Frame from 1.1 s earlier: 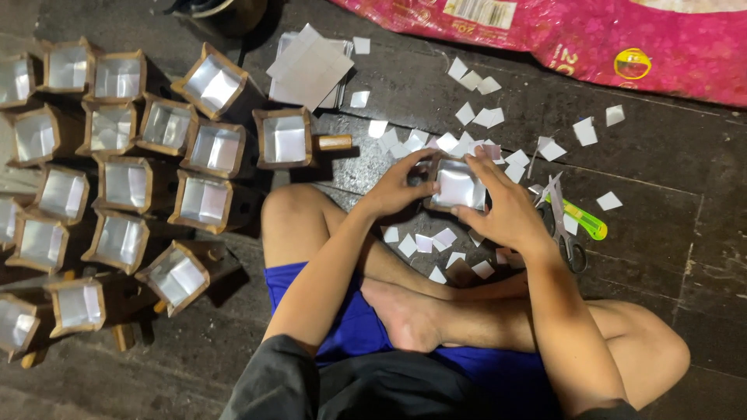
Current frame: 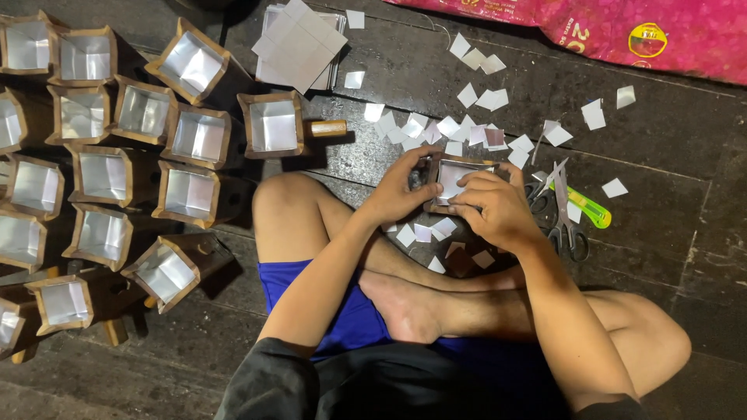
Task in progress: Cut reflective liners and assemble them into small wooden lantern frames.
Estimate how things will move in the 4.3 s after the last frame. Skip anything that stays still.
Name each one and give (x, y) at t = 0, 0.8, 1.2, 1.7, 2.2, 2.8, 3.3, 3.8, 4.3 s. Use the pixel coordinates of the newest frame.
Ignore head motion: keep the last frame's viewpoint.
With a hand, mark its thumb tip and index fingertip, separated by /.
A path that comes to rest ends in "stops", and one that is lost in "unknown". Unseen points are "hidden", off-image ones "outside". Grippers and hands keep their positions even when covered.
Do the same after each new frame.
left hand: (443, 190)/(438, 148) (455, 198)/(454, 150) (457, 203)/(461, 151) (458, 203)/(460, 153) (437, 172)/(427, 141) (435, 177)/(429, 144) (441, 170)/(437, 147) stops
right hand: (455, 203)/(458, 207) (484, 175)/(488, 168) (483, 177)/(485, 162) (479, 178)/(481, 172) (480, 176)/(493, 153) (478, 178)/(487, 161) (475, 169)/(486, 158) (474, 166)/(489, 158) (457, 151)/(467, 148)

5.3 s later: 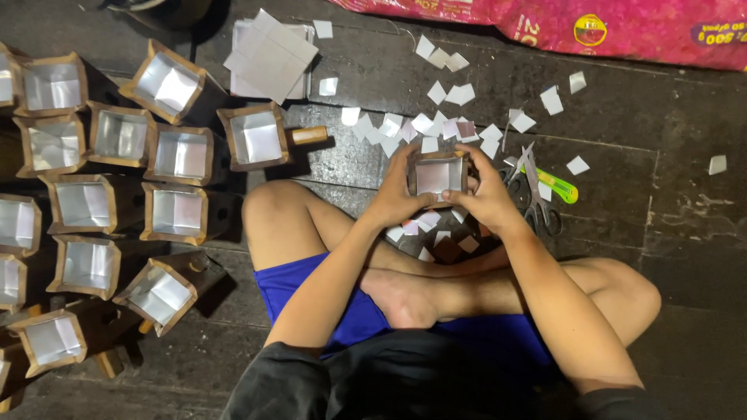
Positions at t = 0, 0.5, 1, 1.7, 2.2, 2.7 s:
left hand: (436, 199)/(420, 145) (423, 182)/(415, 139) (423, 184)/(419, 151) (418, 173)/(414, 160) (418, 179)/(406, 166) (421, 191)/(409, 159)
right hand: (443, 198)/(459, 147) (454, 168)/(466, 151) (450, 171)/(461, 161) (453, 174)/(461, 166) (453, 172)/(462, 161) (455, 186)/(463, 162)

